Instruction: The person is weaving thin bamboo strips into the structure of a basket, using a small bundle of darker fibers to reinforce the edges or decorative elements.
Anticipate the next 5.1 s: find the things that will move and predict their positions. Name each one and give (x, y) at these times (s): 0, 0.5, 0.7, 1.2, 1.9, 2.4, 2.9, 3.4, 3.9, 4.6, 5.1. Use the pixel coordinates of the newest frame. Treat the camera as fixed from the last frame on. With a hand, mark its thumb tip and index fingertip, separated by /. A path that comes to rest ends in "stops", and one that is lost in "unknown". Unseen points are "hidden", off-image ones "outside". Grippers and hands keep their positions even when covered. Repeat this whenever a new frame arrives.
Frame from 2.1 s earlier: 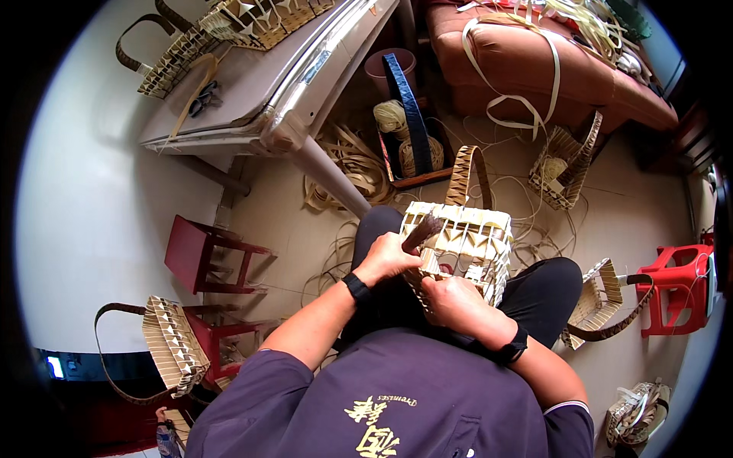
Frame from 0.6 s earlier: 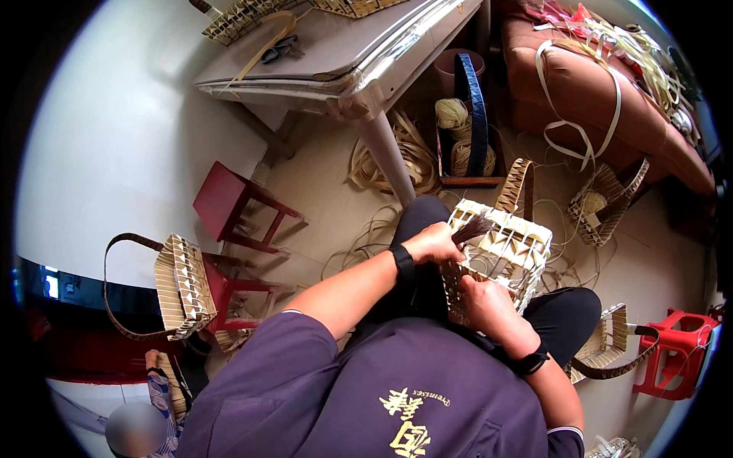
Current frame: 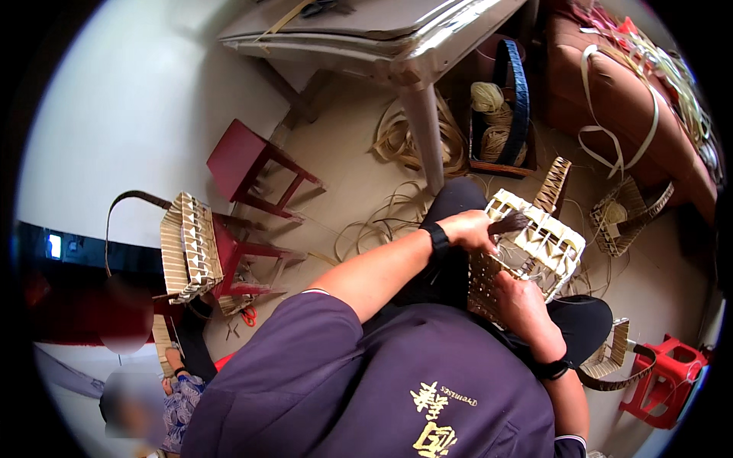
woven bamboo basket with brown handle: (529, 252) (553, 267) (562, 264) (552, 282) (538, 278) stops
bundle of dark brown fibers: (499, 227) (544, 260) (537, 272) (474, 206) (620, 273) (669, 328) (676, 340) (673, 332) (671, 340) (648, 311) (612, 289)
loose tangle of thin bamboo strips: (384, 223) (384, 223) (384, 223) (384, 223) (384, 223) (384, 223) (397, 248) (403, 244) (419, 242) (388, 234) (373, 227)
left hand: (502, 267)/(495, 257) (539, 272)/(541, 266) (555, 283)/(553, 279) (497, 231)/(495, 239) (486, 249)/(492, 215) (409, 323)/(412, 311) (430, 315)/(430, 311) (450, 292)/(446, 285) (452, 286)/(447, 278) (401, 266)/(405, 266) (386, 262)/(393, 265)
right hand: (510, 296)/(510, 292) (543, 317)/(541, 310) (546, 320)/(544, 310) (603, 304)/(592, 292) (661, 286)/(650, 269) unknown

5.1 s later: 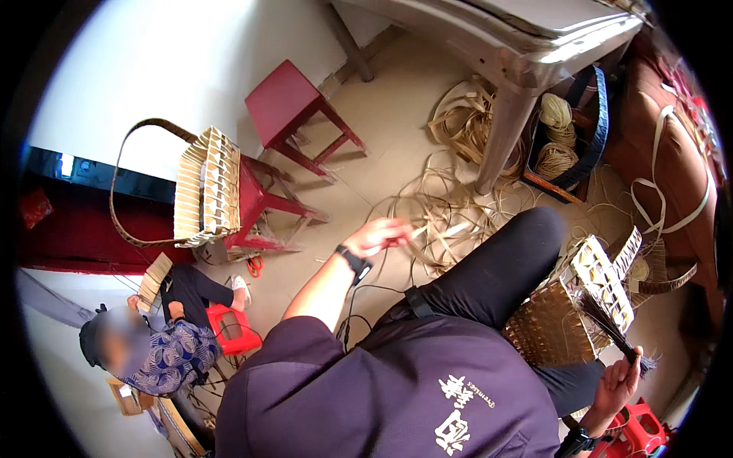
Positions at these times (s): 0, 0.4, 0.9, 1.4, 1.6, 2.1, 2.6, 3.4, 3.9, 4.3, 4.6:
bundle of dark brown fibers: (614, 332) (607, 328) (615, 329) (610, 281) (572, 221) (575, 249) (552, 233) (558, 257) (554, 238) (551, 237) (547, 231)
loose tangle of thin bamboo strips: (441, 223) (472, 194) stops
left hand: (413, 240)/(419, 243) (375, 234)/(376, 229) (590, 310)/(623, 268) (589, 333)/(623, 303) (591, 272)/(594, 268) (575, 288)/(576, 279) (557, 267)/(552, 268) (554, 276)/(548, 270) (549, 274)/(547, 271) stops
right hand: (648, 367)/(647, 354) (639, 364)/(637, 351) (648, 363)/(646, 350) (618, 289)/(612, 276) (596, 280)/(608, 247) (561, 281)/(571, 260) (593, 301)/(592, 298) (568, 293)/(568, 286) (564, 290)/(564, 285) (559, 286)/(561, 285) (556, 285)/(555, 286)

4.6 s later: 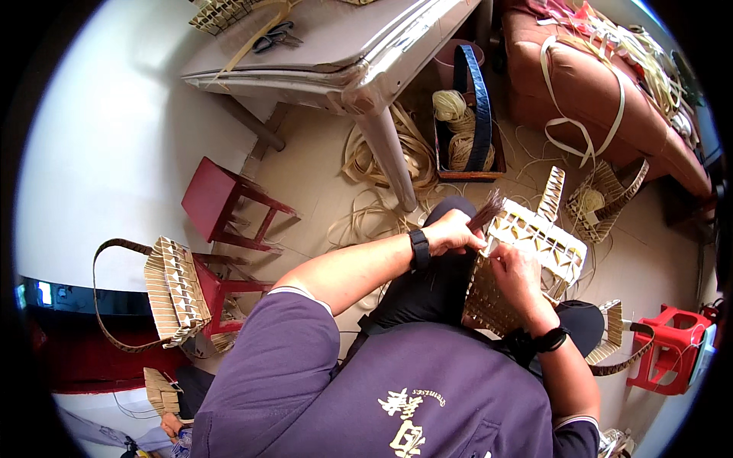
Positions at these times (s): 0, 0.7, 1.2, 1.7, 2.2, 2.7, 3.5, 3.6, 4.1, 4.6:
bundle of dark brown fibers: (478, 220) (484, 229) (477, 227) (478, 220) (474, 220) (480, 224) (453, 228) (453, 228) (459, 231) (471, 232)
left hand: (494, 258)/(490, 253) (499, 263)/(491, 259) (496, 258)/(494, 257) (494, 260)/(490, 258) (487, 257)/(489, 255) (491, 262)/(486, 259) (466, 254)/(464, 255) (466, 256)/(464, 257) (477, 258)/(472, 259) (492, 261)/(486, 263)
right hand: (504, 263)/(505, 264) (502, 264)/(503, 264) (500, 262)/(502, 260) (500, 261)/(503, 262) (500, 263)/(503, 263) (497, 265)/(499, 263) (481, 268)/(480, 270) (481, 268)/(481, 269) (487, 272)/(489, 273) (507, 218)/(518, 217)

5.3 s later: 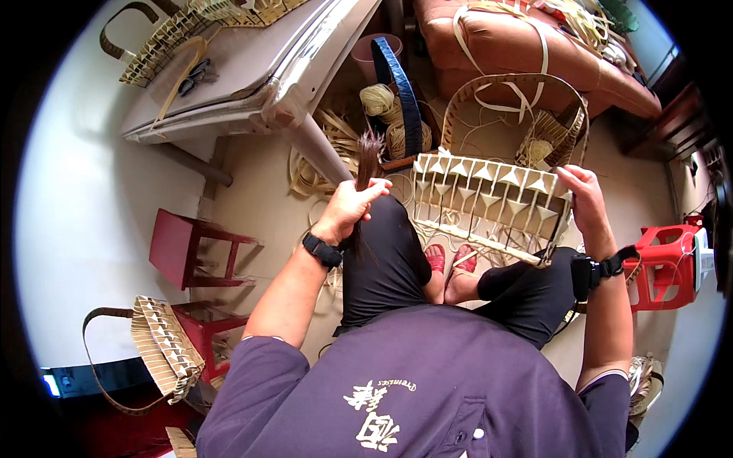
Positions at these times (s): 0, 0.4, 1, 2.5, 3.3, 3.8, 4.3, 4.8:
woven bamboo basket with brown handle: (490, 206) (480, 222) (474, 235) (489, 230) (474, 225) stops
bundle of dark brown fibers: (363, 183) (373, 191) (380, 218) (412, 197) (505, 251) (500, 245) (503, 253) (500, 242)
left hand: (393, 197)/(398, 201) (398, 212)/(400, 208) (399, 245)/(400, 237) (444, 223)/(453, 228) (502, 274)/(496, 270) (501, 269)/(494, 268) (493, 272)/(490, 267) (504, 266)/(496, 264)
right hand: (568, 176)/(567, 191) (573, 220)/(566, 218) (557, 234)/(554, 237) (622, 235)/(616, 237) (527, 272)/(521, 267) (525, 273)/(519, 272) (518, 274)/(513, 271) (519, 273)/(515, 263)

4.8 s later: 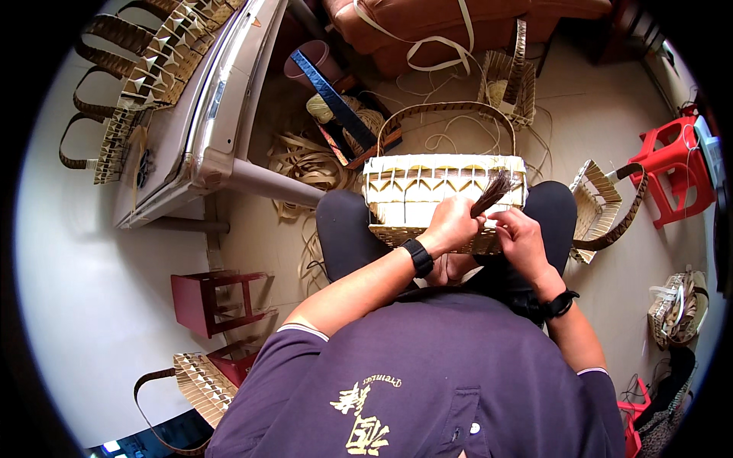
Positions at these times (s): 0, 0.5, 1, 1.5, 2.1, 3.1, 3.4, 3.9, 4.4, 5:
bundle of dark brown fibers: (481, 205) (481, 204) (484, 205) (478, 205) (480, 207) (490, 220) (480, 209) stops
right hand: (510, 231)/(501, 222) (511, 234)/(502, 229) (510, 233)/(500, 225) (508, 239)/(498, 233) (504, 244)/(494, 235) (501, 243)/(491, 234) (508, 241)/(497, 231) (509, 254)/(490, 222) (512, 253)/(494, 227) (517, 252)/(493, 230)

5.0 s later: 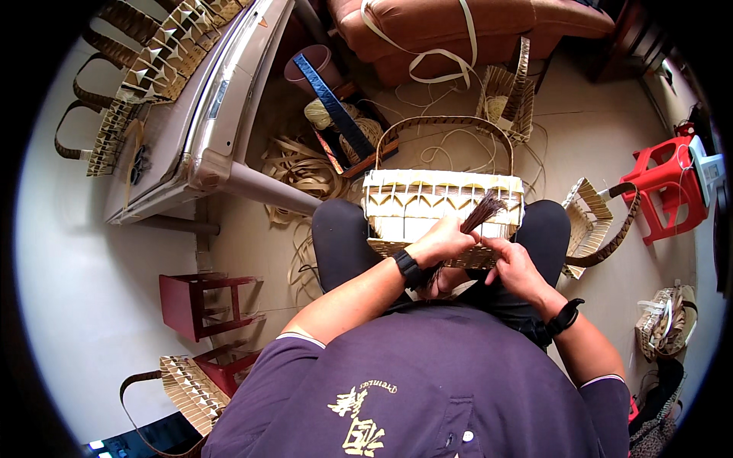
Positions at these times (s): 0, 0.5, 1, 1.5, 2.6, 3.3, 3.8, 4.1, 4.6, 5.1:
bundle of dark brown fibers: (470, 224) (462, 222) (452, 217) (414, 217) (426, 217) (427, 218) (423, 216) (432, 221) (453, 234) (452, 230)
left hand: (480, 253)/(486, 252) (486, 246)/(489, 244) (479, 232)/(486, 226) (438, 238)/(442, 234) (450, 241)/(460, 236) (450, 242)/(459, 238) (447, 243)/(450, 241) (453, 244)/(453, 239) (458, 255)/(454, 250) (457, 252)/(447, 247)
right hand: (509, 266)/(486, 244) (504, 258)/(495, 240) (500, 232)/(498, 225) (505, 262)/(501, 257) (473, 187)/(470, 186) (497, 162)/(491, 164) (535, 180)/(525, 175) (486, 238)/(485, 237) (478, 241)/(474, 236) (477, 241)/(474, 239)

